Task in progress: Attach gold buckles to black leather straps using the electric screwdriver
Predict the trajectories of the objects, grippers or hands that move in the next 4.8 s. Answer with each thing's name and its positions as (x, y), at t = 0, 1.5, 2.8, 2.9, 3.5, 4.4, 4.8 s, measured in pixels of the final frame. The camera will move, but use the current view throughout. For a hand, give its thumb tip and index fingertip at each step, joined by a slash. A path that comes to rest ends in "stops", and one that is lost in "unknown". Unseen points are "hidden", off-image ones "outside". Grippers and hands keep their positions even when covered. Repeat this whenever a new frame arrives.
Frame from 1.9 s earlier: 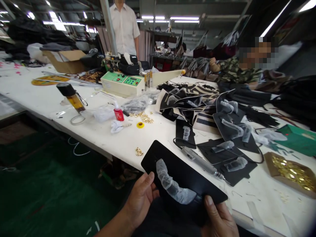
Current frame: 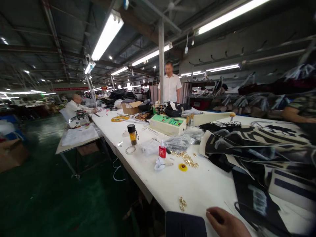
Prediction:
black and beige leather panel with strap handle: (186, 225) outside outside outside outside outside outside
left hand: (175, 222)/(175, 207) outside outside outside outside outside outside
right hand: (206, 209)/(206, 215) outside outside outside outside outside outside

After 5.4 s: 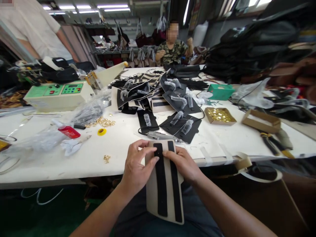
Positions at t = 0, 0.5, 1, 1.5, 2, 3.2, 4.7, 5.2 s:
black and beige leather panel with strap handle: (164, 181) (171, 179) (163, 181) (162, 183) (160, 182) (161, 177) stops
left hand: (154, 157)/(155, 148) (165, 153)/(162, 146) (163, 155)/(161, 148) (160, 156)/(158, 149) (159, 155)/(160, 146) (161, 159)/(161, 154) stops
right hand: (163, 151)/(163, 157) (169, 152)/(168, 157) (166, 151)/(165, 150) (164, 154)/(163, 152) (165, 155)/(163, 153) (221, 137)/(219, 137) (222, 136)/(221, 139) (222, 137)/(221, 137)

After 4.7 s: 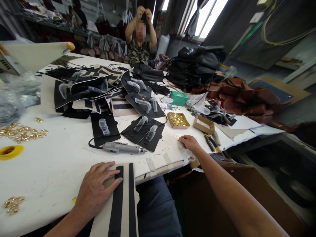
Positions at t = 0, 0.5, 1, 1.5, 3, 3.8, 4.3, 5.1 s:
black and beige leather panel with strap handle: (118, 203) (118, 203) (119, 204) (118, 204) (115, 217) (113, 221) (114, 217) (114, 216)
small gold screw: hidden hidden hidden hidden (151, 154) (114, 173) stops
right hand: (180, 139)/(179, 142) (180, 140)/(179, 140) (180, 141)/(178, 141) (179, 142)/(178, 144) (152, 154)/(152, 155) (116, 174)/(116, 177) (116, 174)/(117, 175) (119, 154)/(120, 146)

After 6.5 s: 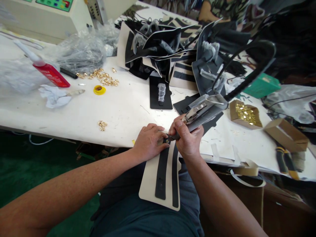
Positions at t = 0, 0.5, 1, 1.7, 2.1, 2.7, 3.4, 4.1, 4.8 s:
black and beige leather panel with strap handle: (160, 172) (161, 172) (160, 172) (164, 170) (168, 172) (167, 158) (118, 171) (87, 170) (86, 194)
silver electric screwdriver: (200, 115) (198, 120) (196, 121) (198, 99) (176, 121) stops
gold buckle: hidden hidden hidden hidden hidden hidden hidden (98, 122) (93, 166)
left hand: (168, 145)/(167, 138) (168, 145)/(167, 137) (168, 144)/(167, 138) (169, 146)/(169, 134) (168, 148)/(168, 140) (146, 146)/(138, 136) (116, 177)/(116, 171) (81, 178)/(79, 175) (71, 204)/(86, 194)
right hand: (175, 119)/(175, 127) (171, 125)/(174, 133) (171, 126)/(173, 134) (185, 108)/(183, 114) (177, 126)/(178, 119) (194, 176)/(184, 162) (130, 175)/(113, 180) (98, 121)/(101, 121) (88, 167)/(101, 165)

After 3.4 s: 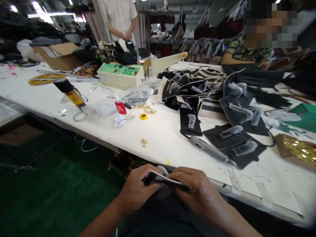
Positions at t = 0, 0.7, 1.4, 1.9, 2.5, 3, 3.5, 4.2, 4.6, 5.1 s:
black and beige leather panel with strap handle: (164, 179) (145, 171) (148, 187) (168, 200) (190, 209) (191, 205) (193, 206) (192, 186) (190, 183) (189, 182)
gold buckle: hidden (143, 140) (153, 168) (171, 189) (191, 199) (192, 194) (194, 197) hidden hidden hidden
small gold screw: hidden hidden hidden hidden hidden hidden hidden (187, 205) (187, 195) (186, 194)
left hand: (163, 184)/(163, 179) (139, 177)/(143, 173) (140, 191)/(148, 187) (162, 199)/(170, 197) (179, 206)/(191, 204) (177, 201)/(192, 194) (181, 201)/(197, 200) (199, 168)/(198, 165) (199, 162)/(198, 159) (196, 162)/(195, 160)
right hand: (173, 185)/(162, 184) (143, 139)/(144, 139) (153, 167)/(155, 170) (171, 187)/(172, 191) (192, 197)/(191, 202) (195, 198)/(189, 198) (196, 197)/(190, 192) (204, 165)/(205, 173) (201, 160)/(204, 165) (202, 160)/(202, 165)

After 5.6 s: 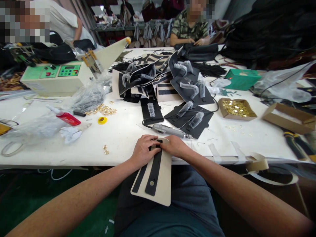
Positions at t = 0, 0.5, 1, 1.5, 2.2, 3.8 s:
black and beige leather panel with strap handle: (153, 171) (156, 172) (156, 165) (152, 171) (156, 172) (156, 174)
small gold screw: hidden hidden hidden hidden (220, 132) (158, 144)
right hand: (161, 144)/(163, 149) (169, 143)/(168, 136) (248, 135)/(247, 134) (246, 135)/(243, 137) (219, 132)/(220, 134) (158, 144)/(160, 147)

